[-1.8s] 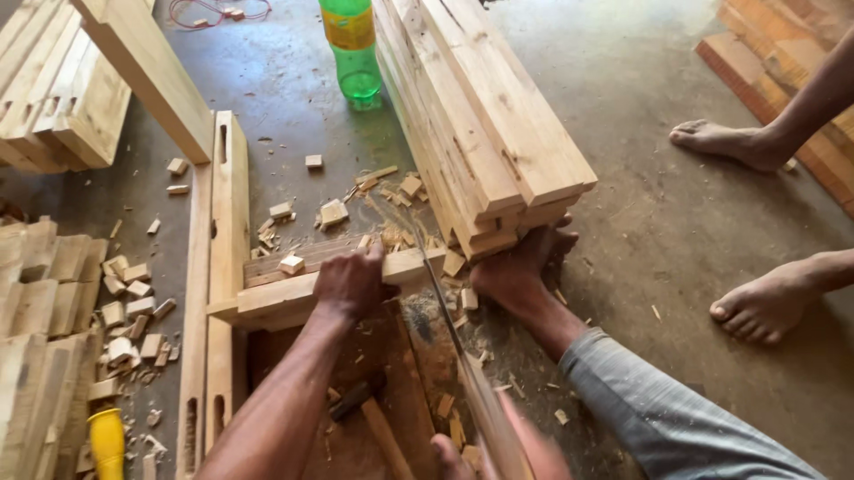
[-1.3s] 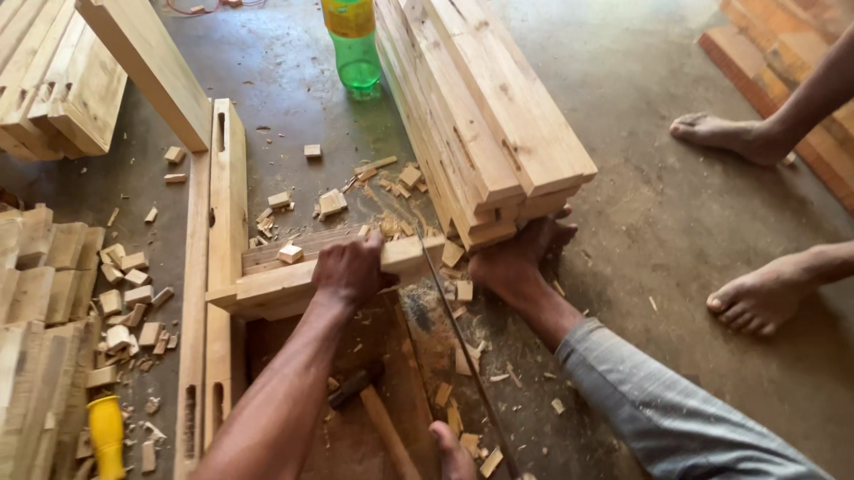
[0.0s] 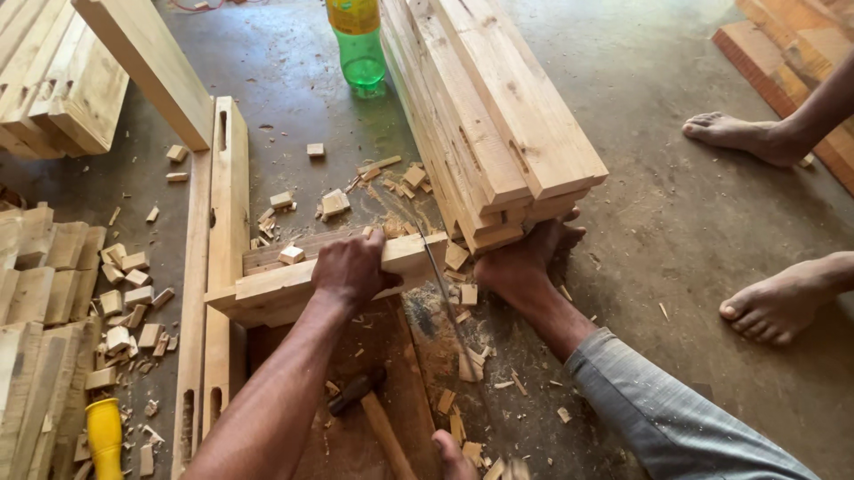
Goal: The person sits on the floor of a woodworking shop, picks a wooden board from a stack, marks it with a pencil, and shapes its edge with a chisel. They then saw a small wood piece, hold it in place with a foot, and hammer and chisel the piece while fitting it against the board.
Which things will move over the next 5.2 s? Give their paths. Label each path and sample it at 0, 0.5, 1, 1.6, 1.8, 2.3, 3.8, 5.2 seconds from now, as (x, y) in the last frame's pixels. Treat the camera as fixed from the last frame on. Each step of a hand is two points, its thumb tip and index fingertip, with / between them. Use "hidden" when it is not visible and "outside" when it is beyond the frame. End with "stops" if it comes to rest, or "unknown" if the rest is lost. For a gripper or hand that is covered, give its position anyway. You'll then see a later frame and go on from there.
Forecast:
short wooden board with tenon ends: (323, 280) (322, 282) (320, 281) (323, 280) (323, 278) (321, 278) (346, 328) (324, 281)
hand saw with wooden handle: (464, 349) (452, 314) (422, 235) (424, 236) (461, 350) (428, 248) (632, 399) (429, 247)
left hand: (404, 273)/(374, 252) (404, 276)/(375, 255) (401, 276)/(376, 250) (402, 279)/(374, 253) (404, 282)/(373, 257) (403, 278)/(368, 256) (390, 339)/(403, 317) (399, 278)/(366, 259)
right hand: (476, 237)/(480, 222) (467, 257)/(473, 236) (440, 304)/(446, 277) (435, 300)/(452, 269) (485, 248)/(498, 227) (440, 319)/(454, 285) (481, 271)/(493, 241) (440, 318)/(451, 282)

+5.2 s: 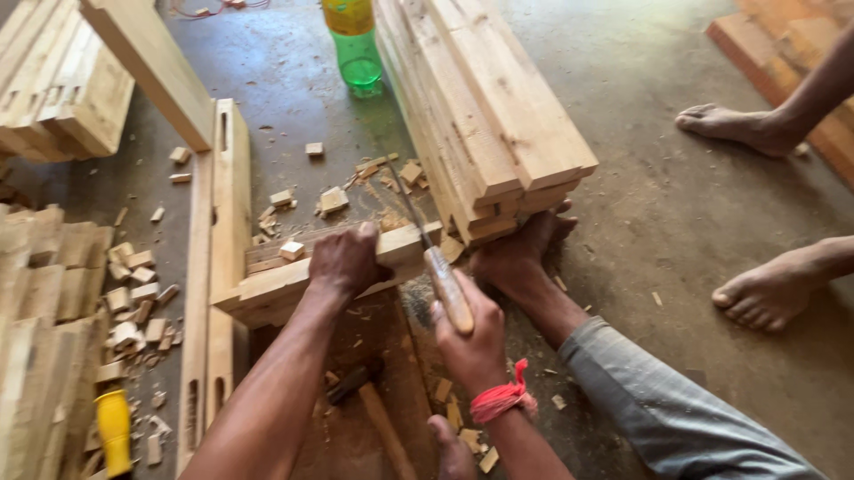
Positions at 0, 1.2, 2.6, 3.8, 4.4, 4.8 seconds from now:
short wooden board with tenon ends: (324, 275) (350, 322) (352, 327) (330, 265) (323, 315) (349, 295)
hand saw with wooden handle: (423, 237) hidden (539, 450) (530, 329) (490, 322) (506, 348)
left hand: (397, 271)/(364, 253) (421, 338)/(396, 313) (392, 323)/(366, 341) (349, 234)/(343, 174) (295, 286)/(262, 284) (344, 281)/(296, 292)
right hand: (434, 306)/(445, 272) (527, 221)/(505, 198) (529, 217)/(501, 197) (546, 201)/(514, 185) (551, 200)/(518, 187) (551, 206)/(518, 192)

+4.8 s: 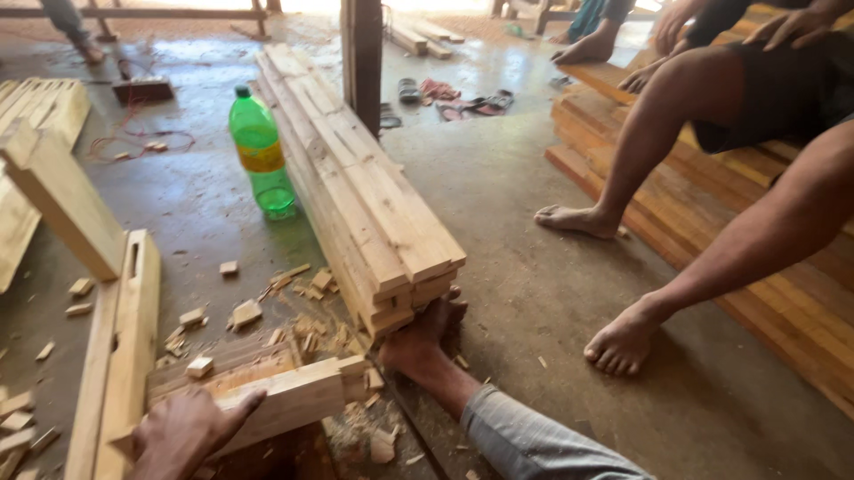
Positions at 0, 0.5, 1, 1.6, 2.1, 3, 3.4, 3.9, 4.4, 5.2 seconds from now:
short wooden board with tenon ends: (260, 407) (233, 392) stops
hand saw with wooden handle: (418, 433) (432, 402) (375, 420) (365, 445) (363, 437) (335, 382) (357, 430) (354, 433) (333, 384) (351, 433)
left hand: (254, 392)/(202, 414) (280, 388)/(270, 353) (292, 366)/(317, 335) (289, 362)/(324, 341) (290, 364)/(323, 341) (302, 372)/(273, 367) stops
right hand: (439, 296)/(411, 287) (428, 302)/(403, 291) (420, 302)/(400, 287) (415, 305)/(400, 287) (401, 309)/(393, 286) (343, 410)/(366, 340) (370, 318)/(395, 272) (363, 340)/(382, 296) (353, 366)/(368, 321) (365, 331)/(375, 294)

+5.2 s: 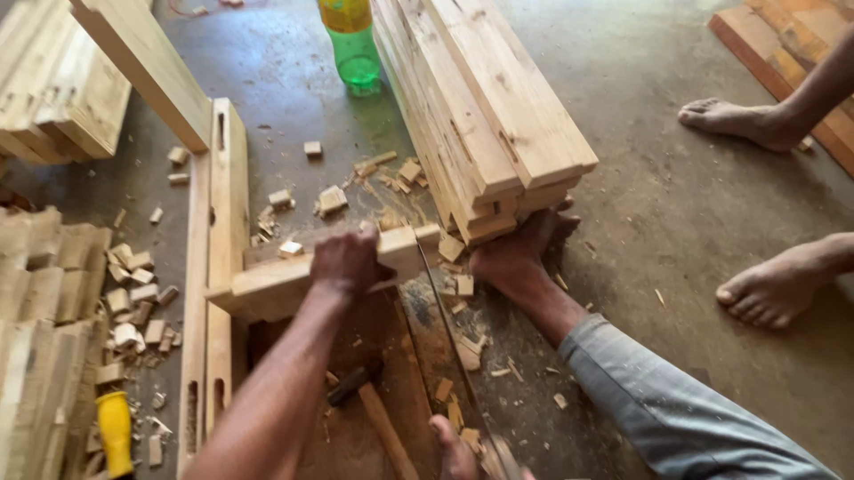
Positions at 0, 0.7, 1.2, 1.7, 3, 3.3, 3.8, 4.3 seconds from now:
short wooden board with tenon ends: (322, 273) (321, 267) (341, 318) (339, 310) (315, 379) (322, 360) (325, 366) (307, 368)
hand saw with wooden handle: (456, 353) (463, 359) (552, 374) hidden (645, 380) stops
ball-peen hammer: (376, 413) (376, 413) (376, 413) (376, 413) (376, 413) (376, 413) (376, 413) (415, 383)
left hand: (393, 266)/(363, 255) (394, 268)/(361, 243) (383, 321)/(394, 300) (379, 307)/(387, 290) (354, 345)/(277, 316) (357, 318)/(275, 296) (356, 319)/(278, 294) (338, 322)/(257, 297)
right hand: (473, 239)/(487, 195) (475, 244)/(485, 207) (472, 244)/(480, 213) (471, 242)/(476, 217) (481, 262)/(487, 250) (460, 343)/(464, 328) (453, 401)/(431, 366) (387, 372)/(398, 377)

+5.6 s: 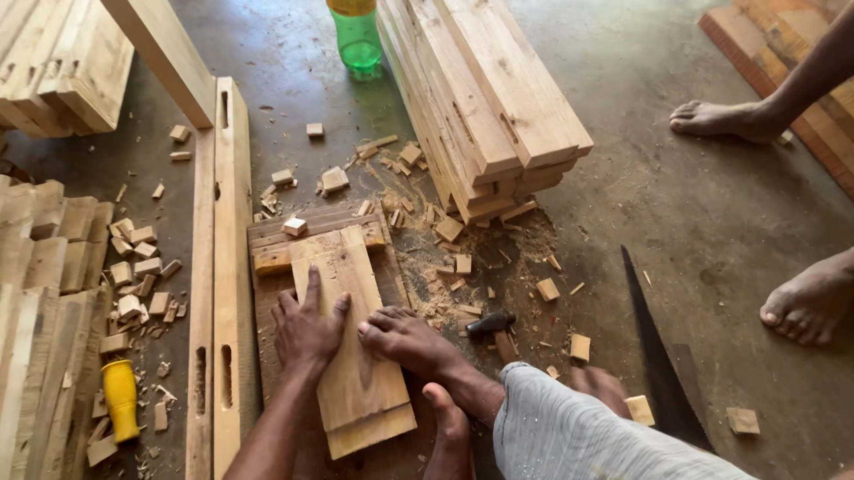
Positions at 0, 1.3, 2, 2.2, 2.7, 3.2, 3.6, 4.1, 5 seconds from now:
short wooden board with tenon ends: (350, 340) (358, 337) (323, 328) stops
ball-peen hammer: (502, 340) (502, 340) (502, 340) (502, 340) (483, 339) (520, 343) (478, 81) (415, 184) (474, 183)
yellow-handled chisel: (689, 380) hidden (381, 204) (302, 178) (331, 183) (331, 198) (352, 195) (351, 196) (338, 192)
left hand: (349, 298)/(312, 268) (328, 315)/(301, 288) (377, 204)/(376, 188) (325, 155)/(307, 158) (347, 166)/(339, 171) (346, 185)/(341, 191) (367, 186)/(361, 193) (369, 193)/(364, 192) (355, 182)/(347, 188)
right hand: (367, 344)/(361, 333) (508, 415)/(426, 359) (453, 289)/(442, 287) (389, 347)/(384, 340) (412, 366)/(368, 323) (468, 353)/(463, 341) (496, 172)/(495, 189) (430, 237)/(451, 249) (457, 240)/(453, 253)

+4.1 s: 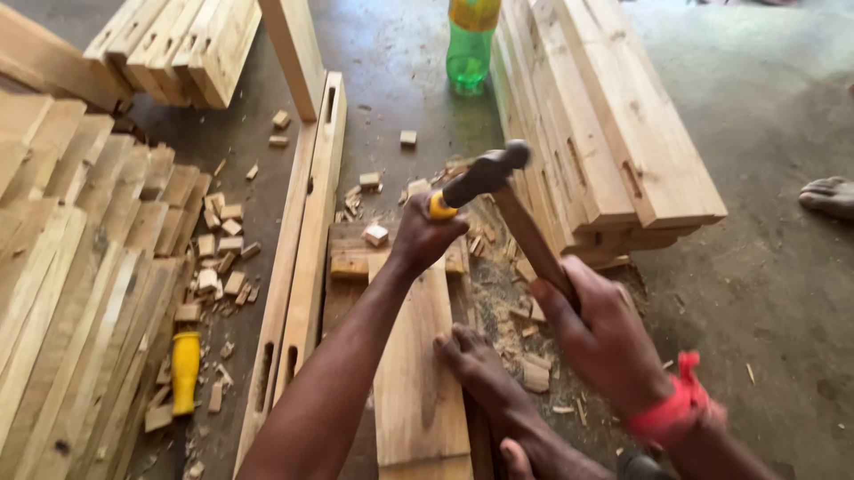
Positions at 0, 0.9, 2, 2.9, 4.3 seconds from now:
ball-peen hammer: (518, 220) (586, 233) (536, 171) (509, 240) (565, 177)
yellow-handled chisel: (436, 213) (425, 208) (425, 213) (390, 186) (434, 206)
left hand: (462, 218)/(458, 216) (454, 205)/(446, 210) (450, 216)/(446, 217) (424, 175)/(419, 181) (460, 213)/(453, 215)
right hand: (540, 289)/(557, 306) (575, 302)/(561, 313) (533, 241)/(540, 247) (519, 295)/(527, 298) (549, 257)/(551, 256)

